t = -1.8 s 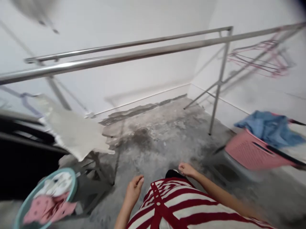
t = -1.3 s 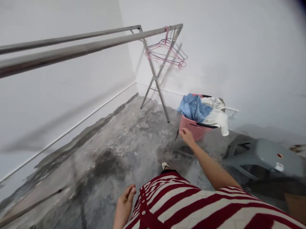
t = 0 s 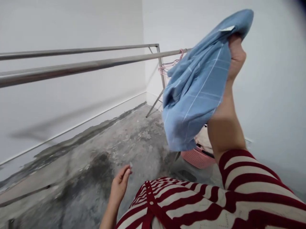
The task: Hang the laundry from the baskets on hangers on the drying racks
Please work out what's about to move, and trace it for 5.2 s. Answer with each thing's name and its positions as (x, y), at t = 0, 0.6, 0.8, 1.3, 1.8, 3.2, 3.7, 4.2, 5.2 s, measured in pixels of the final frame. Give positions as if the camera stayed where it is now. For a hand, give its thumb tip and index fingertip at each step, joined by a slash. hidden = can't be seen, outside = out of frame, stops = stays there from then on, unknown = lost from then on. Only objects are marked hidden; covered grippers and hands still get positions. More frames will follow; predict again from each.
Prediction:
blue checked shirt: hidden (88, 212) (84, 197) (85, 173) (121, 164) hidden hidden (114, 161) (113, 156)
light pink hanger: (171, 66) (171, 66) (171, 66) (171, 66) (171, 66) (177, 66) (177, 65) (169, 115) (132, 135)

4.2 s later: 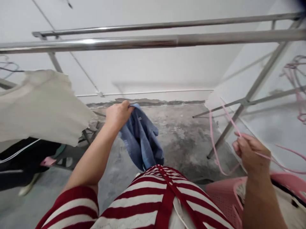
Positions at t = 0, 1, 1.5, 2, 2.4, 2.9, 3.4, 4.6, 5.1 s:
blue checked shirt: (142, 139) (150, 137) (141, 140) (140, 139) (135, 128) (140, 129) (149, 138) (162, 138) (152, 139)
light pink hanger: (234, 143) (173, 137) (171, 131) (144, 126) (133, 113) (129, 116) (145, 117) (183, 119) (152, 125)
left hand: (133, 105)/(128, 99) (127, 125)/(129, 119) (137, 120)/(137, 119) (116, 124)/(118, 122) (110, 124)/(111, 119) (100, 124)/(102, 120) (112, 124)/(116, 120) (98, 124)/(101, 130) (134, 129)/(135, 121)
right hand: (238, 135)/(233, 130) (164, 134)/(162, 135) (177, 141)/(177, 135) (177, 121)/(174, 122) (159, 139)/(160, 127) (201, 122)/(199, 120) (183, 129)/(182, 120) (193, 129)/(193, 125) (173, 128)/(169, 129)

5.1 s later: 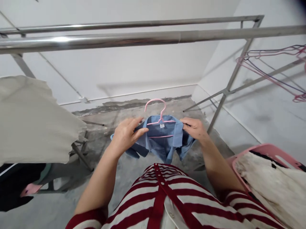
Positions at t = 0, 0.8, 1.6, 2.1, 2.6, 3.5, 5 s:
blue checked shirt: (158, 139) (146, 139) (147, 147) (111, 136) (69, 136) (98, 124) (98, 124)
light pink hanger: (160, 124) (133, 120) (131, 131) (58, 93) outside outside hidden
white lace top: (273, 188) (273, 188) (273, 188) (273, 188) (273, 188) (273, 188) outside
left hand: (146, 130)/(144, 122) (128, 122)/(130, 118) (117, 132)/(121, 128) (98, 176)/(101, 169) (74, 198)/(81, 190) (117, 173)/(122, 170) (192, 161)/(189, 160)
right hand: (181, 124)/(176, 125) (191, 127)/(190, 126) (152, 142)/(153, 143) (49, 134)/(66, 133) outside/(1, 118) (137, 167)/(137, 166) outside

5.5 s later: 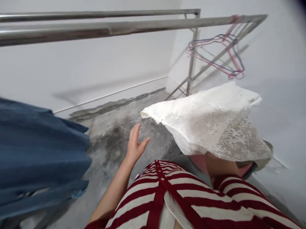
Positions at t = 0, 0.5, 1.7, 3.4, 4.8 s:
white lace top: (200, 140) (112, 146) (122, 146) (158, 135) (129, 136)
pink hanger: (215, 54) (215, 54) (215, 54) (210, 63) (157, 128)
left hand: (149, 138)/(140, 125) (113, 130)/(116, 132) (107, 145)/(111, 138) (144, 139)/(143, 138) (119, 133)/(122, 129)

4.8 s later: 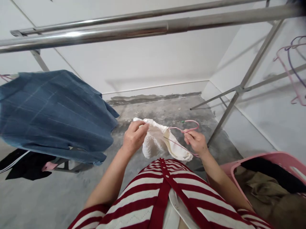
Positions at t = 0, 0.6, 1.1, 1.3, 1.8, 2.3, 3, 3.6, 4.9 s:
white lace top: (160, 141) (147, 138) (143, 139) (146, 140) (149, 142) (157, 134) (154, 146) (150, 143) (162, 141)
pink hanger: (183, 137) (177, 117) (152, 120) (146, 119) (155, 124) (144, 120) (154, 131) (133, 126) (148, 122)
left hand: (147, 130)/(150, 126) (158, 115)/(157, 114) (135, 124)/(136, 122) (128, 127)/(130, 125) (136, 130)/(137, 127) (132, 134)/(133, 131) (136, 137)/(139, 135) (114, 135)/(116, 133) (108, 140)/(109, 135)
right hand: (185, 134)/(182, 136) (202, 133)/(199, 133) (173, 127)/(172, 125) (177, 125)/(177, 124) (188, 123)/(187, 121) (200, 123)/(210, 112) (188, 135)/(186, 137) (192, 123)/(189, 123) (171, 128)/(170, 130)

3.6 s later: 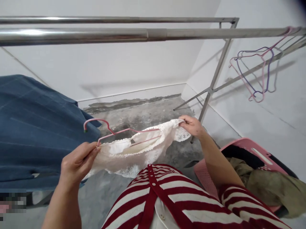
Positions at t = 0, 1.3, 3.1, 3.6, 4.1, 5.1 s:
white lace top: (139, 149) (151, 146) (97, 150) (115, 152) (115, 152) (121, 150)
pink hanger: (120, 135) (138, 129) (30, 149) hidden hidden (117, 134)
left hand: (98, 150)/(100, 147) (90, 157)/(90, 151) unknown
right hand: (178, 125)/(176, 125) (159, 133)/(159, 134) (13, 153)/(24, 148) (128, 153)/(128, 154) (130, 166)/(131, 164) (124, 137)/(125, 137)

